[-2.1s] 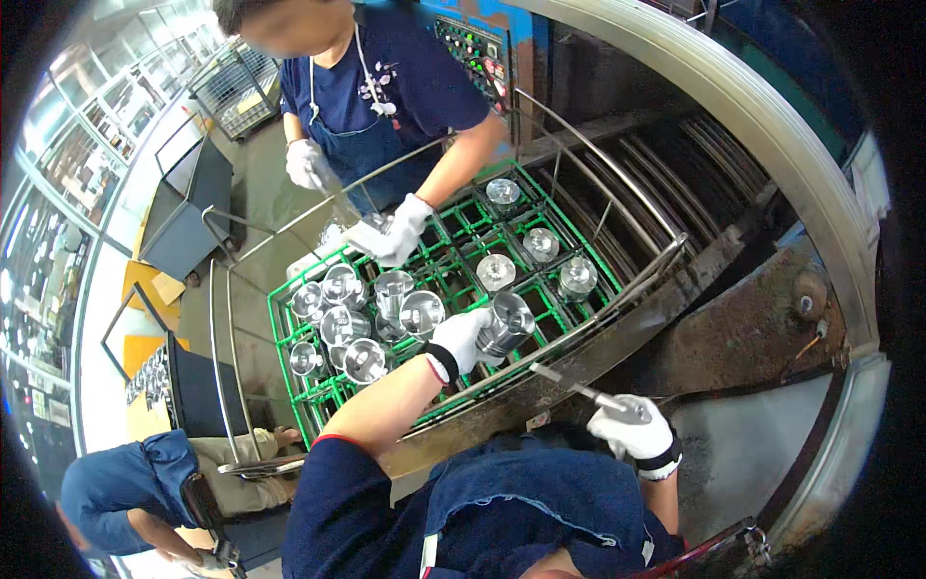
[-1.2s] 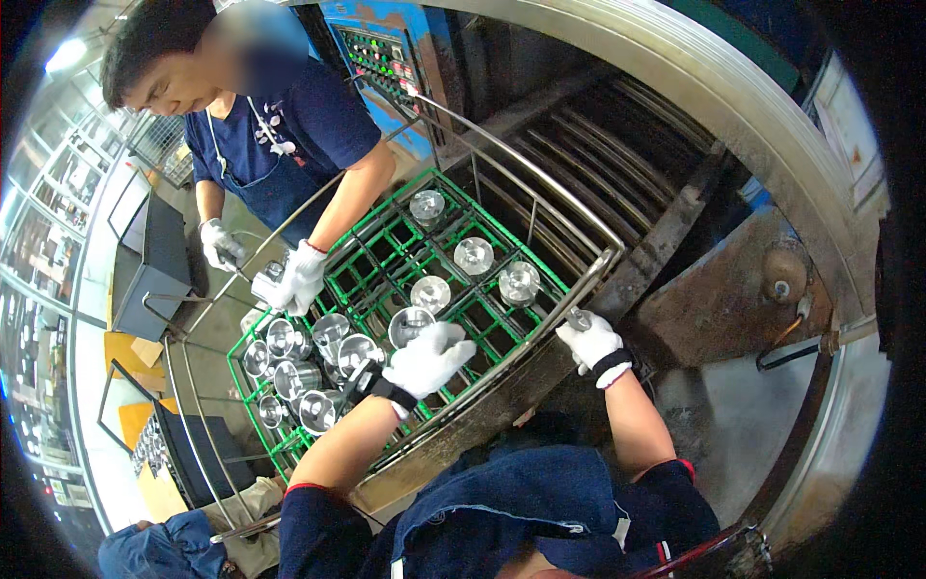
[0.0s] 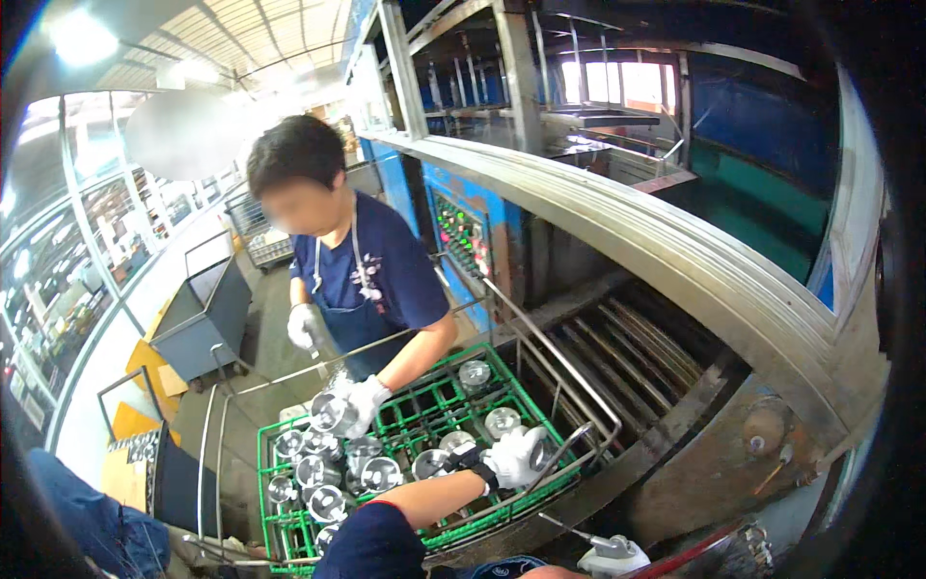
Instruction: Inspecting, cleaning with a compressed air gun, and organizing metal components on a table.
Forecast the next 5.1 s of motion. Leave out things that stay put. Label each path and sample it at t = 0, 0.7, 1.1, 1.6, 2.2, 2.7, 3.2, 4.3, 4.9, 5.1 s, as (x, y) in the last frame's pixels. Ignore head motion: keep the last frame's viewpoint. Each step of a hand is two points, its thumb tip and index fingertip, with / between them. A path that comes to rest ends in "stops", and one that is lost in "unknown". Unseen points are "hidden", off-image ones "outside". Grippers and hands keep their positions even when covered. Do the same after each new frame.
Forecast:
metal compressed air gun: (608, 546) (524, 538) (515, 539) (492, 535) (491, 535) (531, 543) (499, 552) (574, 554) (532, 475) (533, 457)
shiny aluminium piston: (537, 453) (403, 463) (403, 469) (419, 477) (422, 483) (423, 486) (378, 451) (464, 504) (450, 515) (450, 515)
left hand: (541, 469)/(540, 434) (411, 491)/(389, 428) (362, 448)/(402, 437) (412, 494)/(418, 438) (416, 498)/(426, 445) (418, 505)/(406, 441) (358, 444)/(376, 431) (446, 498)/(454, 504) (422, 478)/(417, 480) (443, 428)/(428, 419)
right hand: (584, 558)/(583, 554) (500, 547)/(502, 546) (489, 564)/(492, 561) (465, 552)/(466, 533) (468, 552)/(472, 550) (506, 555)/(507, 554) (470, 565)/(478, 566) (551, 565)/(559, 568) (514, 491)/(516, 478) (518, 470)/(526, 473)

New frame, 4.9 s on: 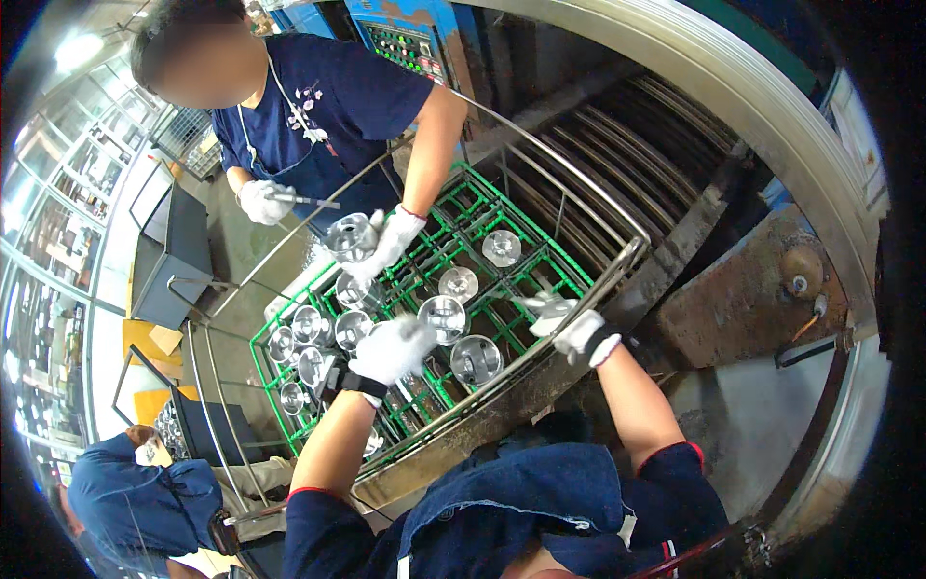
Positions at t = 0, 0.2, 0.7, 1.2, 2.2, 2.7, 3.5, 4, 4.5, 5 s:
metal compressed air gun: (547, 307) (543, 285) (615, 349) (635, 392) (597, 400) (550, 384) (572, 392) (569, 407) (593, 409) (587, 413)
shiny aluminium piston: (459, 284) (459, 284) (467, 266) (477, 245) (444, 313) (465, 337) (447, 320) (453, 326) (458, 333) (470, 324)
left hand: (430, 336)/(425, 340) (439, 271)/(419, 264) (480, 294)/(454, 274) (483, 272)/(456, 222) (416, 300)/(444, 269) (462, 346)/(456, 272) (419, 290)/(468, 290) (429, 295)/(465, 291) (472, 347)/(424, 276) (458, 314)/(461, 280)
right hand: (532, 328)/(529, 312) (529, 302)/(538, 304) (595, 360)/(600, 367) (618, 410)/(618, 407) (564, 427)/(567, 418) (520, 410)/(518, 393) (547, 407)/(554, 400) (543, 420)/(549, 416) (562, 424)/(565, 417) (559, 428)/(562, 425)

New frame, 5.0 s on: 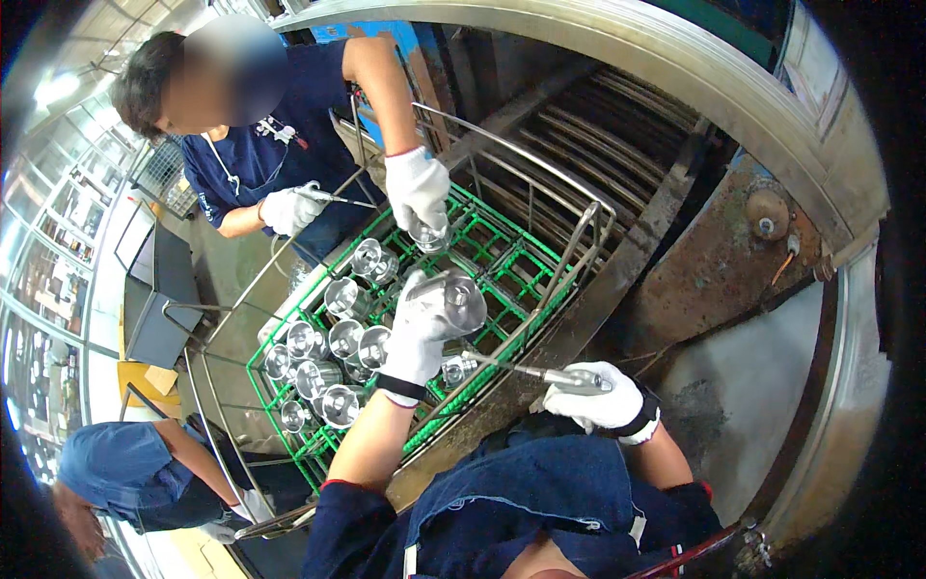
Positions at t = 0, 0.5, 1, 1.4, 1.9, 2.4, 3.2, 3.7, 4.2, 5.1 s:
metal compressed air gun: (579, 381) (625, 373) (609, 365) (534, 347) (393, 300) (455, 210) (391, 333) (676, 356) (793, 288) (750, 336)
shiny aluminium piston: (451, 304) (477, 253) (477, 269) stops
left hand: (442, 305)/(440, 273) (472, 268)/(476, 261) (494, 315)/(485, 306) (419, 380)/(401, 355) (399, 442)/(376, 428) (403, 439)/(392, 448) (401, 443)/(391, 450) (389, 445)/(383, 441) (390, 445)/(376, 435) outside
right hand: (554, 399)/(557, 398) (602, 393)/(605, 390) (583, 382)/(586, 378) (524, 375)/(536, 358) (386, 335)/(400, 320) (440, 235)/(446, 228) (399, 367)/(394, 343) (644, 370)/(645, 358) (772, 294)/(796, 271) (560, 365)/(561, 352)

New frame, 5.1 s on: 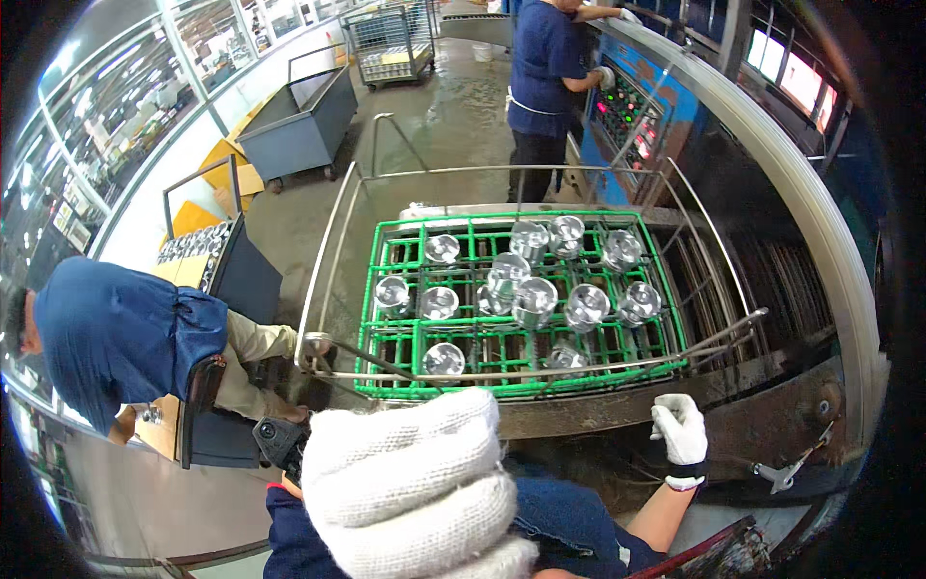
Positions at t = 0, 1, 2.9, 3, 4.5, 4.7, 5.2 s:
shiny aluminium piston: (586, 307) (586, 307) (536, 309) (545, 308) hidden hidden (153, 293)
shiny aluminium piston: (535, 301) (535, 301) hidden hidden hidden hidden (164, 314)
shiny aluminium piston: (392, 294) (381, 295) (412, 304) (414, 302) (166, 433) (161, 448) (144, 429)
shiny aluminium piston: (444, 362) (445, 364) (447, 330) (449, 329) (184, 418) (174, 428) (160, 416)
left hand: (499, 549)/(483, 520) (399, 303)/(396, 294) (448, 327)/(451, 324) (452, 326)/(456, 323) (186, 421)/(186, 423) (178, 431)/(182, 438) (167, 417)/(168, 421)
right hand: (656, 410)/(659, 403) (458, 391)/(454, 379) (518, 301)/(537, 286) (541, 299)/(567, 284) (279, 221)/(283, 204) (193, 280)/(197, 260) (167, 300)/(162, 296)

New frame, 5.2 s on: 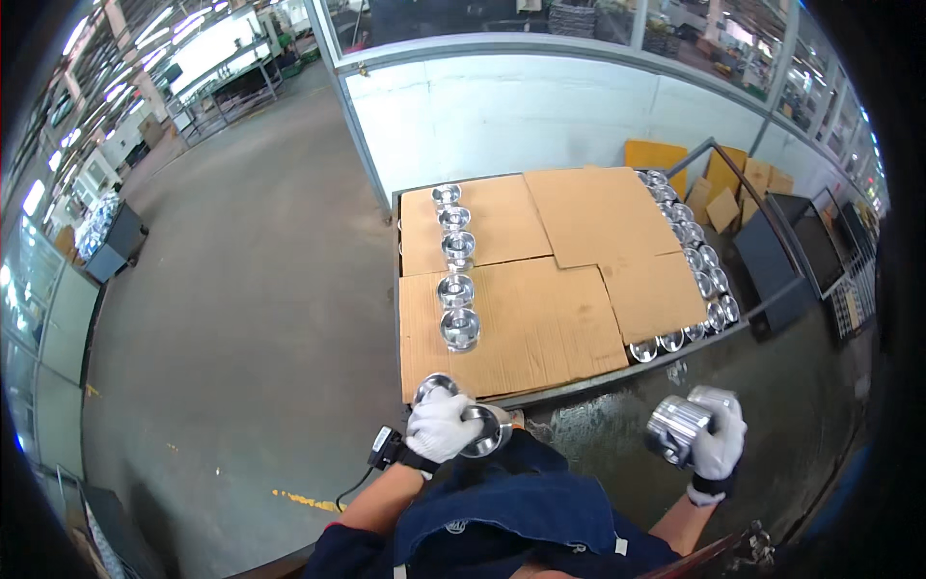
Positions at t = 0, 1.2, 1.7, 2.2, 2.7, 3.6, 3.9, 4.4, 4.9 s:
shiny aluminium piston: (713, 410) (548, 279) (555, 281) hidden hidden hidden hidden hidden hidden
shiny aluminium piston: (676, 431) (546, 324) (554, 316) hidden hidden hidden hidden hidden hidden
shiny aluminium piston: (437, 394) (494, 305) (489, 280) stops
shiny aluminium piston: (483, 430) (508, 340) (501, 321) stops
left hand: (482, 420)/(471, 406) (507, 326)/(508, 316) (561, 438)/(585, 419) (533, 471)/(554, 452) outside unknown
right hand: (697, 422)/(701, 402) (537, 327)/(526, 312) (570, 477)/(585, 459) outside unknown

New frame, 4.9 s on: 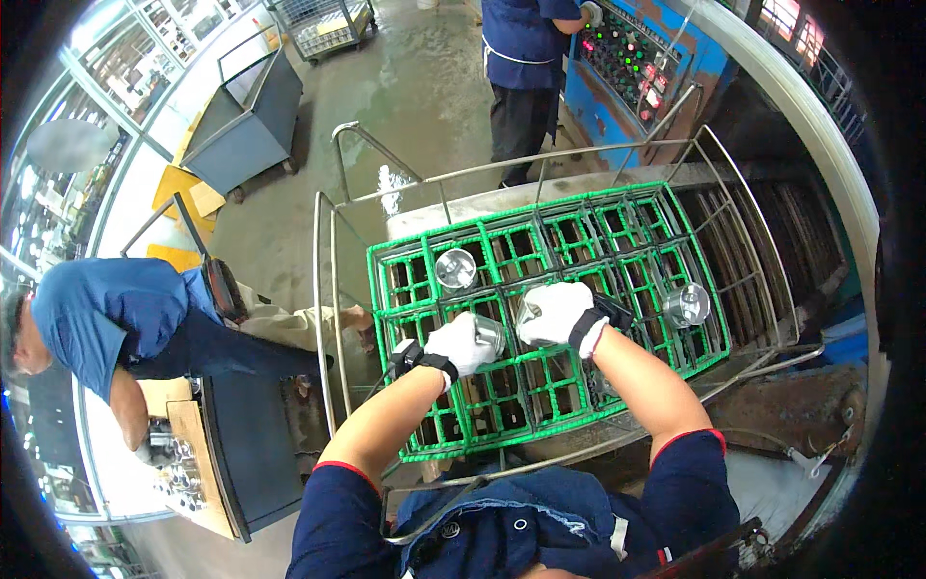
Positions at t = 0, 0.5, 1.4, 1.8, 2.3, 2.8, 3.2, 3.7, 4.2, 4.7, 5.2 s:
shiny aluminium piston: (618, 377) (618, 377) (610, 386) (637, 344) (662, 346) (475, 482) (167, 547) (95, 484) (121, 394) (125, 397) (103, 425)
shiny aluminium piston: (687, 304) (687, 304) (687, 304) (690, 305) (608, 363) (375, 465) (172, 490) (97, 458) (117, 383) (118, 389) (99, 421)
shiny aluminium piston: (485, 339) (394, 369) (396, 367) (405, 362) (268, 419) (229, 494) (215, 514) (190, 495) (174, 413) (180, 411) (105, 436)
shiny aluminium piston: (530, 316) (445, 367) (447, 371) (458, 380) (324, 453) (260, 489) (235, 514) (206, 494) (186, 415) (193, 411) (109, 437)
left hand: (493, 350)/(470, 325) (450, 367)/(419, 358) (444, 369)/(419, 358) (456, 378)/(437, 370) (299, 459)/(277, 407) (253, 493)/(246, 479) (230, 512)/(225, 502) (204, 491)/(198, 484) (187, 410)/(188, 409) (192, 402)/(184, 396) (114, 439)/(111, 438)
right hand: (526, 329)/(538, 315) (457, 395)/(452, 390) (601, 385)/(605, 378) (644, 331)/(655, 322) (669, 339)/(678, 313) (648, 388)/(674, 332) (242, 493)/(230, 458) (169, 421)/(157, 419) (181, 378)/(179, 378) (186, 388)/(186, 385) (196, 391)/(189, 383)

